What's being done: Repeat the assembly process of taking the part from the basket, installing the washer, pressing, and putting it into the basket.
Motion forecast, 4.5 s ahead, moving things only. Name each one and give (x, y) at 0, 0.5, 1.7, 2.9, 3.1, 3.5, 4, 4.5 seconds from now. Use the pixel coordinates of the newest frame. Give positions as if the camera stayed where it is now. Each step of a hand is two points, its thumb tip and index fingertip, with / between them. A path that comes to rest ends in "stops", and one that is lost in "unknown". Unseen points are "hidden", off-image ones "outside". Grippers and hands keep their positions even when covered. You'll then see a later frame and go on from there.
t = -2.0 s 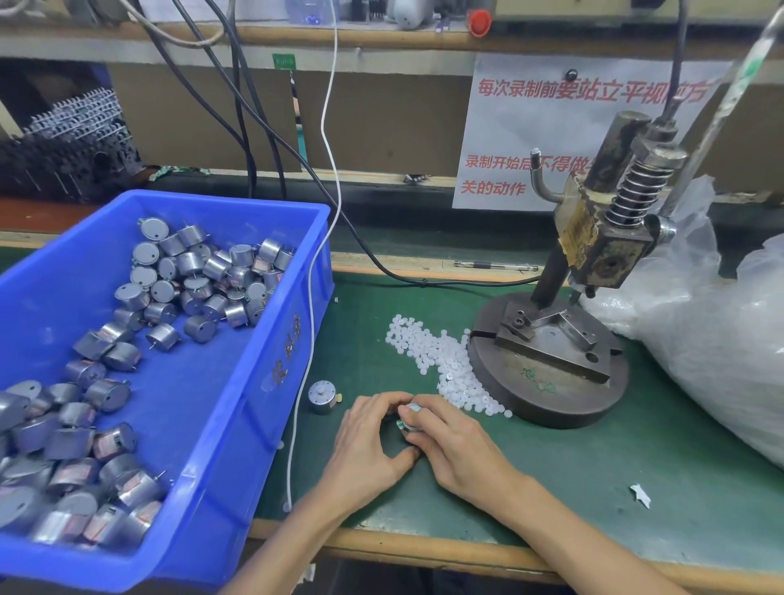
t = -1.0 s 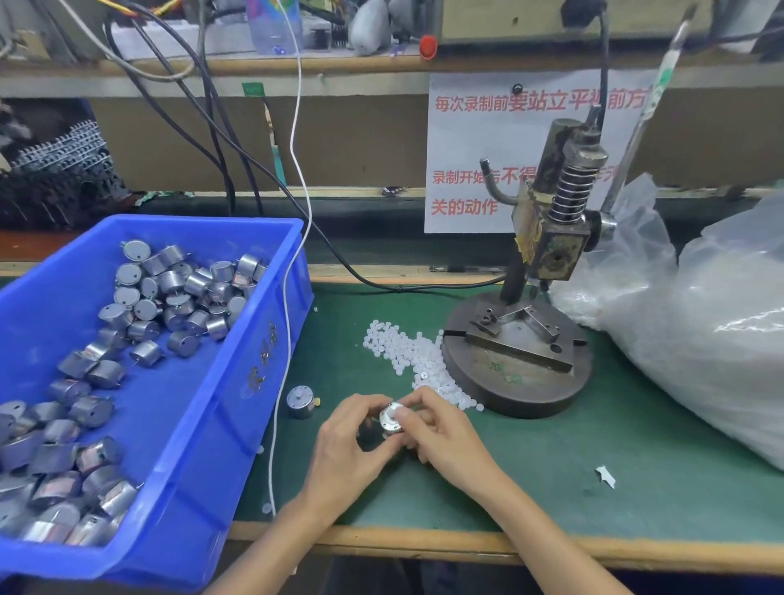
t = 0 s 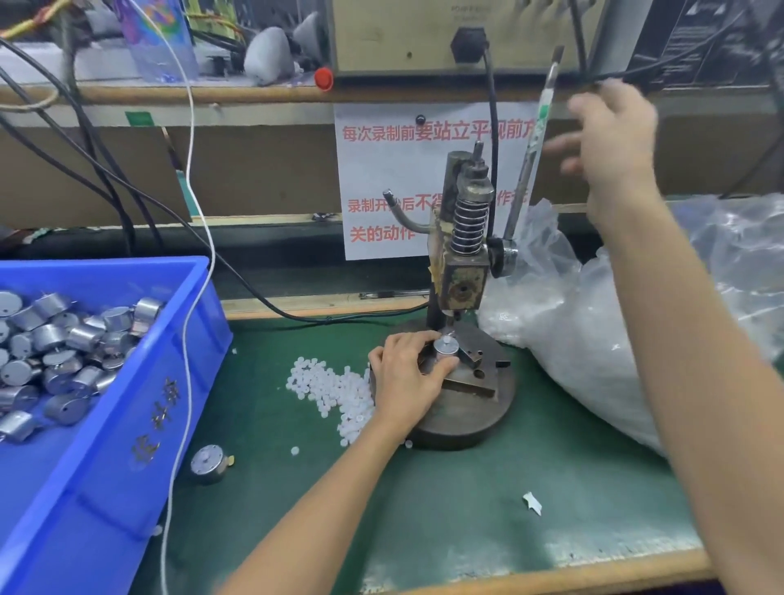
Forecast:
small silver cylindrical motor: (446, 347) (445, 348) (522, 488) outside outside hidden hidden hidden
metal press lever with green and white tape: (533, 147) (607, 234) (532, 187) stops
tiny white plastic washer: (446, 342) (446, 345) (519, 482) hidden hidden hidden hidden hidden
left hand: (456, 354)/(441, 333) (456, 354)/(441, 334) (532, 507)/(528, 478) outside (572, 578)/outside (315, 494)/(332, 499) outside/(5, 488) outside
right hand: (575, 105)/(573, 92) (614, 210)/(605, 224) (516, 471)/(507, 485) outside outside (513, 437)/(503, 439) (5, 453)/(0, 448) (0, 455)/(7, 455)

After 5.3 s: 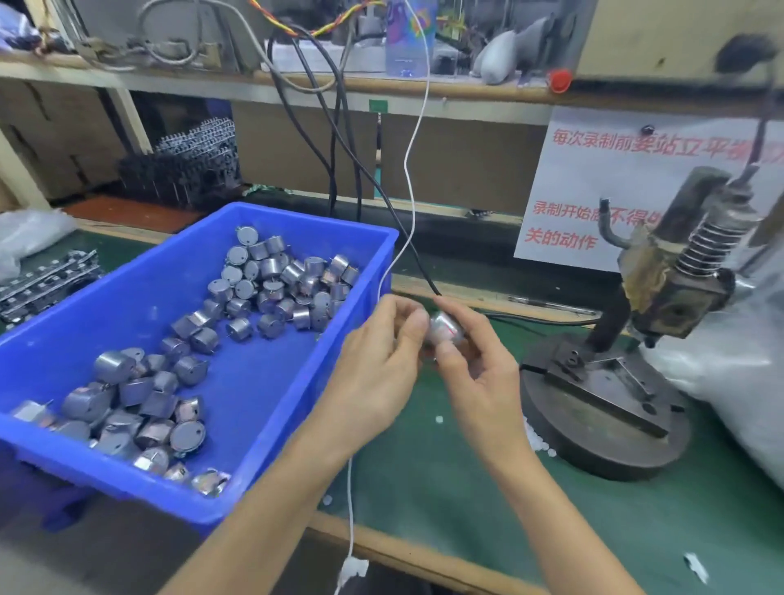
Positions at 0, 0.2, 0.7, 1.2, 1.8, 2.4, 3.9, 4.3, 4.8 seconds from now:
small silver cylindrical motor: (443, 330) (498, 399) (480, 423) (464, 420) (456, 420) (458, 418) (638, 369) stops
tiny white plastic washer: hidden (439, 420) (445, 428) (451, 437) hidden hidden (617, 365) stops
left hand: (423, 313)/(427, 321) (446, 424)/(447, 409) (449, 427)/(453, 431) (434, 420)/(445, 413) (442, 430)/(454, 410) (445, 419)/(442, 426) (625, 378)/(609, 356) (622, 377)/(607, 354) (629, 380)/(612, 354)
right hand: (434, 333)/(429, 303) (478, 402)/(482, 383) (474, 432)/(480, 411) (466, 426)/(459, 406) (457, 432)/(446, 410) (454, 440)/(442, 424) outside outside (746, 289)/(758, 252)

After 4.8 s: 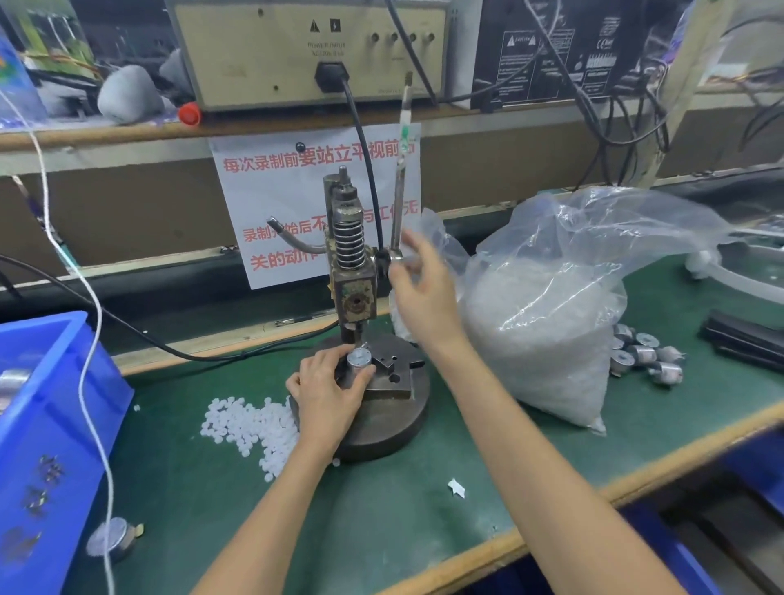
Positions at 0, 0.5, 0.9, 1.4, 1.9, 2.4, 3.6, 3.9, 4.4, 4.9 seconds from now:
small silver cylindrical motor: (359, 357) (443, 453) outside outside outside hidden hidden hidden hidden hidden
small silver cylindrical motor: hidden hidden hidden hidden hidden hidden outside (34, 588) (313, 481) (288, 478)
tiny white plastic washer: (359, 353) (433, 445) (635, 591) hidden hidden hidden hidden hidden hidden hidden
left hand: (371, 362)/(355, 345) (446, 461)/(443, 445) outside/(644, 570) (593, 582)/(613, 568) (582, 572)/(603, 561) (372, 484)/(389, 470) outside outside (289, 474)/(276, 478) (268, 480)/(274, 479)
right hand: (394, 264)/(393, 232) (436, 436)/(420, 443) (624, 564)/(607, 576) outside outside (436, 437)/(416, 437) outside outside (309, 481)/(302, 469) (285, 480)/(283, 468)

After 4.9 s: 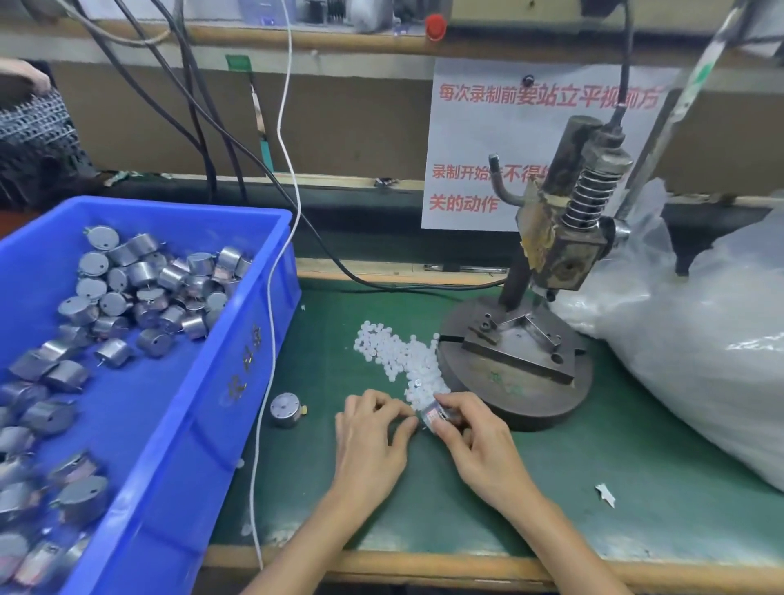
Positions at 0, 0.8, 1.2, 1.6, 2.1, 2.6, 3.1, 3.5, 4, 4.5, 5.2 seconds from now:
small silver cylindrical motor: (435, 416) (417, 418) (420, 419) (502, 380) (540, 346) (530, 325) (530, 325) (529, 326) (630, 454) outside outside
metal press lever with green and white tape: (676, 110) (676, 110) (676, 110) (676, 110) (676, 110) (676, 110) (770, 220) (724, 110) (667, 117) stops
tiny white plastic washer: hidden hidden hidden (498, 380) (532, 345) (524, 323) (526, 323) (523, 323) (613, 446) outside hidden
left hand: (415, 410)/(417, 411) (399, 428)/(404, 391) (419, 440)/(428, 396) (523, 394)/(518, 361) (549, 359)/(529, 334) (538, 335)/(520, 311) (537, 334)/(519, 312) (537, 335)/(520, 312) (623, 473)/(616, 440) outside outside
right hand: (432, 417)/(431, 405) (412, 434)/(402, 407) (416, 414)/(414, 402) (521, 359)/(512, 370) (557, 353)/(548, 334) (612, 270)/(608, 247) (687, 226)/(721, 214) (656, 224)/(692, 171) (609, 431)/(591, 439) outside outside

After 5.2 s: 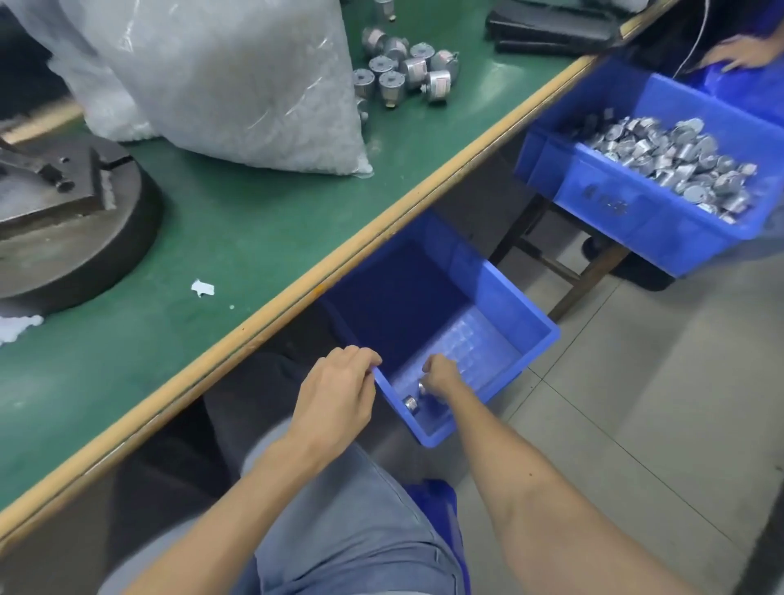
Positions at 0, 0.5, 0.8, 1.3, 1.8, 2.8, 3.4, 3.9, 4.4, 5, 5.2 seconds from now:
small silver cylindrical motor: (425, 386) (414, 367) (414, 367) hidden hidden hidden hidden hidden hidden hidden hidden
left hand: (367, 367)/(379, 353) (348, 346)/(363, 331) (145, 304)/(166, 285) unknown
right hand: (428, 380)/(425, 373) (458, 251)/(448, 262) (183, 123)/(158, 152) unknown

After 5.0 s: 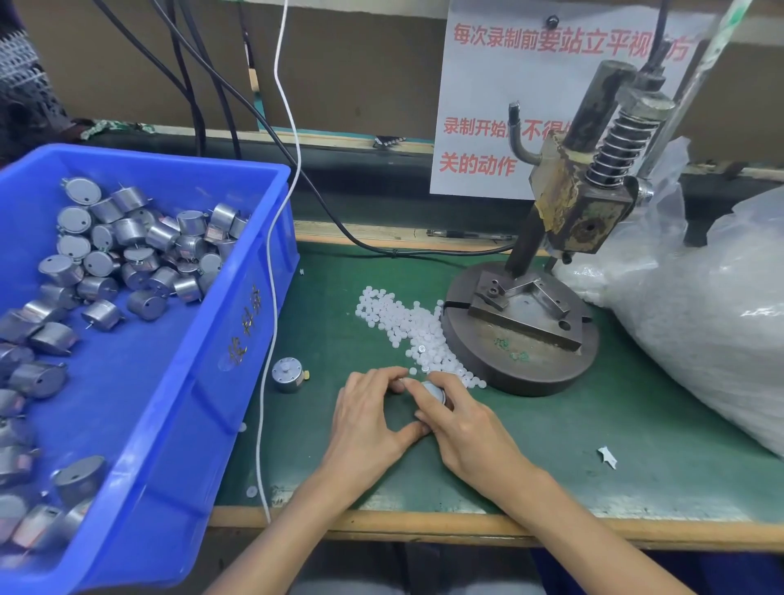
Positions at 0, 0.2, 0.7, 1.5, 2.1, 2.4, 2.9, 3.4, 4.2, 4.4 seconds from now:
small silver cylindrical motor: (430, 394) (447, 394) (496, 396) (570, 289) (570, 289) (569, 288) (575, 294) outside outside outside
metal press lever with green and white tape: (695, 76) (695, 76) (695, 76) (695, 76) outside outside (742, 93) (742, 93) hidden hidden
tiny white plastic washer: (443, 398) (450, 395) (467, 387) (532, 289) (532, 290) (532, 288) (533, 290) (650, 433) hidden hidden
left hand: (433, 418)/(411, 369) (431, 420)/(413, 374) (471, 404)/(464, 373) (535, 303)/(526, 276) (537, 302)/(527, 279) (536, 300)/(525, 279) (544, 306)/(530, 281) (643, 456)/(644, 417) outside outside
right hand: (424, 422)/(409, 385) (423, 399)/(414, 362) (482, 365)/(458, 353) (673, 195)/(690, 154) (684, 190)/(729, 163) (676, 178)/(709, 144) (594, 317)/(591, 296) (655, 421)/(635, 421) outside outside

